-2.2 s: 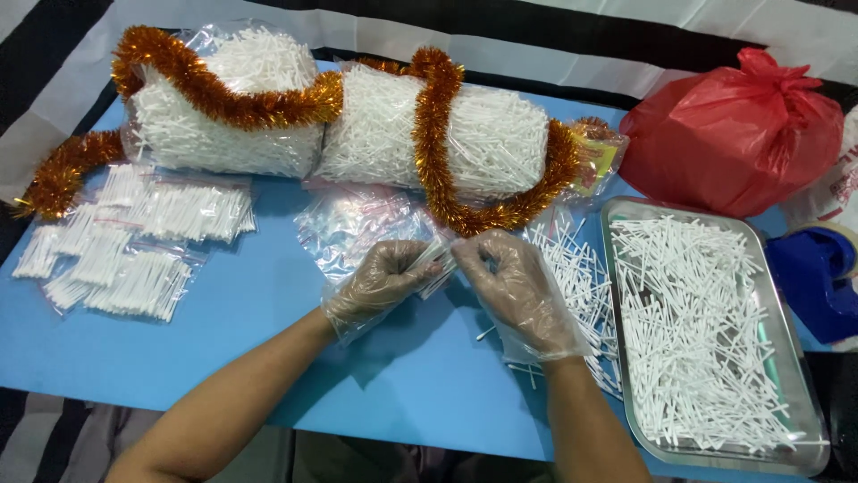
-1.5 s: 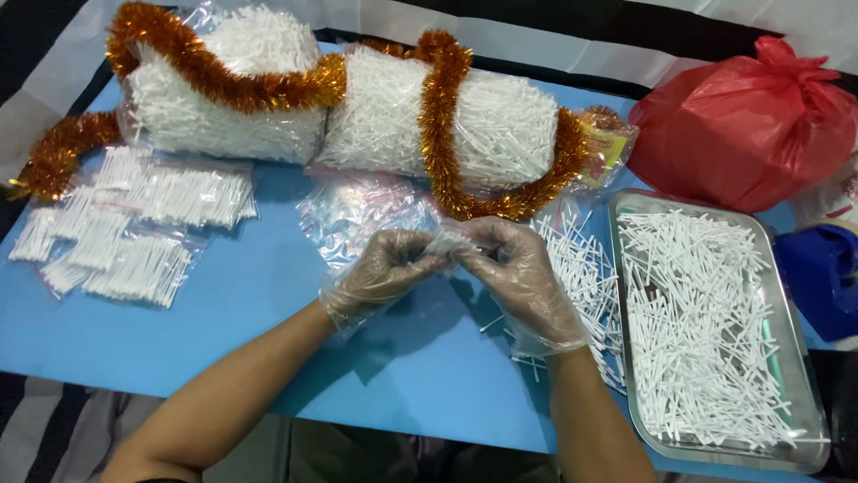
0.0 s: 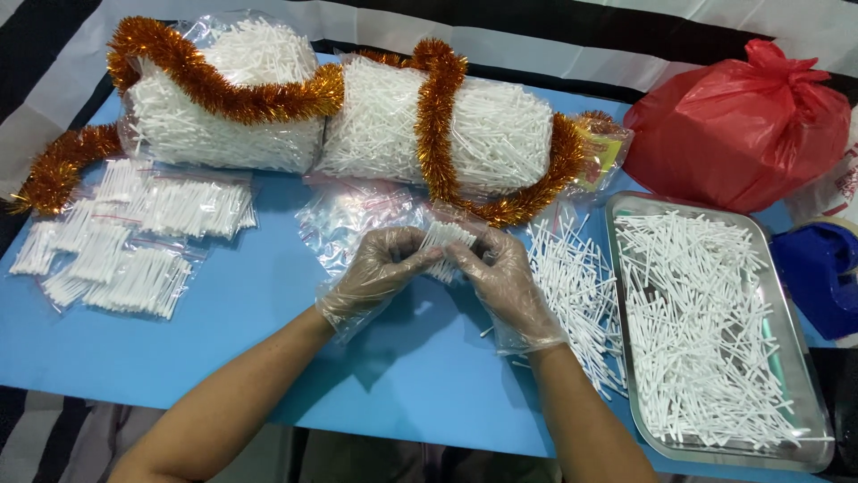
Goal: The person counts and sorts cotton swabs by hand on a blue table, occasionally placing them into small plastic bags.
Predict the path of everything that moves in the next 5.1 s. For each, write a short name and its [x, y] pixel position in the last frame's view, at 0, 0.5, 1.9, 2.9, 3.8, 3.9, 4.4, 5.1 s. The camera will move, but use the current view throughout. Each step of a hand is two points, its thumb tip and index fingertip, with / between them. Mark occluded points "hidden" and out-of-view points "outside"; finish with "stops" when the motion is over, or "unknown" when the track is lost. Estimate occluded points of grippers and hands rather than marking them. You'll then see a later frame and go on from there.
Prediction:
small zip bag of cotton swabs: [448, 244] [437, 231] [233, 274] [202, 281] stops
left hand: [455, 245]/[451, 249] [437, 235]/[435, 238] [165, 286]/[145, 271] [352, 296]/[346, 279] [478, 295]/[483, 290] [480, 299]/[478, 291] [471, 295]/[478, 287] [475, 291]/[479, 287]
right hand: [439, 236]/[439, 229] [441, 240]/[442, 240] [206, 284]/[233, 289] [394, 296]/[393, 280] [511, 270]/[513, 261] [552, 298]/[561, 296] [586, 347]/[607, 349] [591, 330]/[623, 339]

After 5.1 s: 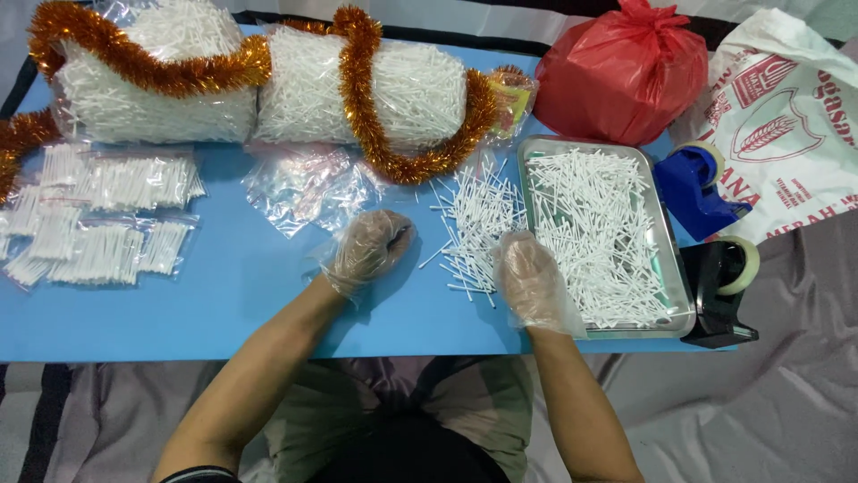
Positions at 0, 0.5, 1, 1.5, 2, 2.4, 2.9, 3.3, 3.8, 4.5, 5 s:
small bunch of white cotton swabs: hidden hidden [431, 211] [398, 203] [408, 197] [400, 204] [396, 203] [396, 203] [399, 207] [374, 184] [376, 190]
left hand: [410, 230]/[413, 226] [410, 231]/[414, 221] [415, 221]/[431, 212] [411, 209]/[405, 234] [414, 207]/[414, 232] [406, 206]/[408, 228] [405, 203]/[410, 223] [400, 203]/[404, 223] [400, 208]/[406, 227] [379, 188]/[389, 202] [380, 192]/[390, 203]
right hand: [501, 248]/[526, 251] [492, 230]/[501, 240] [417, 200]/[420, 217] [390, 200]/[387, 200] [418, 167]/[410, 152] [406, 187]/[397, 179] [388, 198]/[389, 210] [413, 182]/[410, 170] [418, 183]/[415, 188] [383, 206]/[387, 211] [371, 201]/[381, 214]

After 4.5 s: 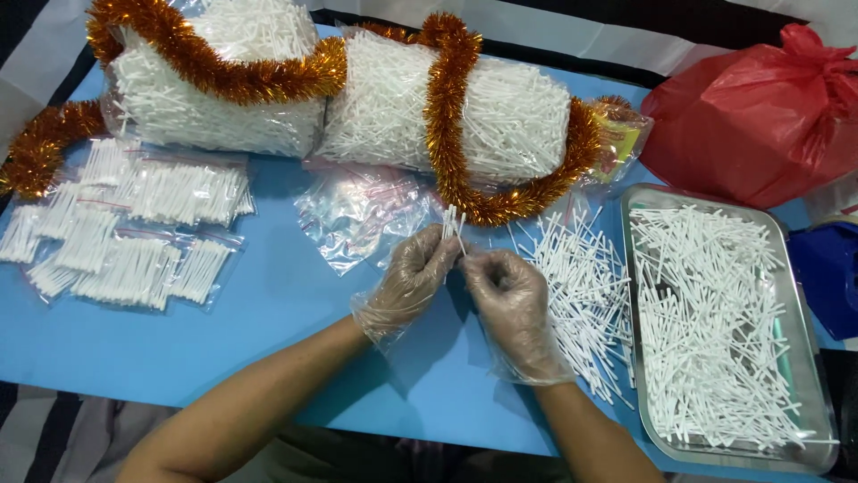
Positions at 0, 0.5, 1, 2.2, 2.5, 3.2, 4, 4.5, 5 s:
small bunch of white cotton swabs: [452, 232] [454, 240] [440, 230] [462, 243] [481, 256] [475, 264] [476, 265] [482, 288] [480, 302]
left hand: [457, 236]/[465, 254] [457, 241]/[467, 254] [452, 225]/[463, 234] [467, 246]/[481, 258] [495, 263]/[501, 280] [497, 268]/[506, 286] [495, 264]/[503, 287] [504, 289]/[500, 317] [492, 298]/[494, 321]
right hand: [461, 262]/[466, 269] [450, 256]/[457, 271] [447, 269]/[448, 273] [540, 259]/[548, 256] [468, 255]/[472, 256] [482, 258]/[478, 278] [471, 262]/[469, 277] [475, 267]/[469, 282] [486, 270]/[480, 276]

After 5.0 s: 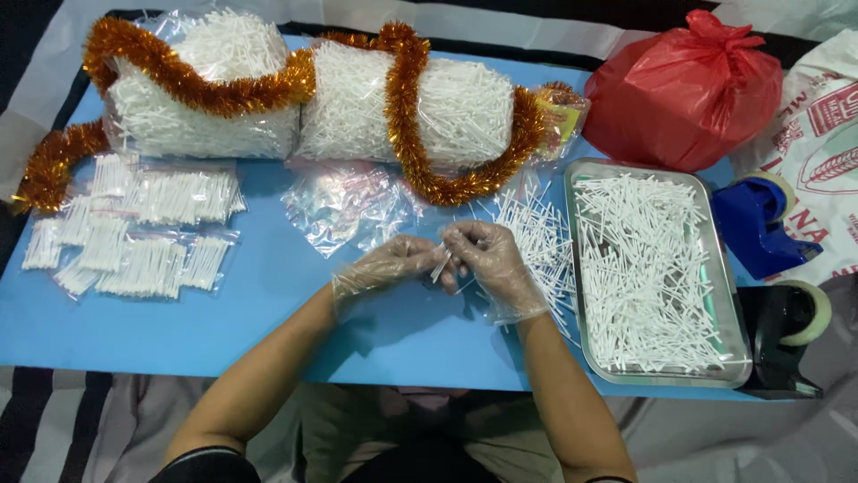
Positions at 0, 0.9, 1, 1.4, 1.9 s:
small bunch of white cotton swabs: [442, 258] [407, 284] stops
left hand: [451, 252]/[455, 272] [413, 308]/[396, 296] [412, 308]/[394, 296] [416, 308]/[403, 300] [412, 310]/[417, 290]
right hand: [446, 232]/[443, 239] [408, 261]/[405, 251] [420, 255]/[413, 246] [419, 257]/[410, 251] [418, 272]/[410, 268]

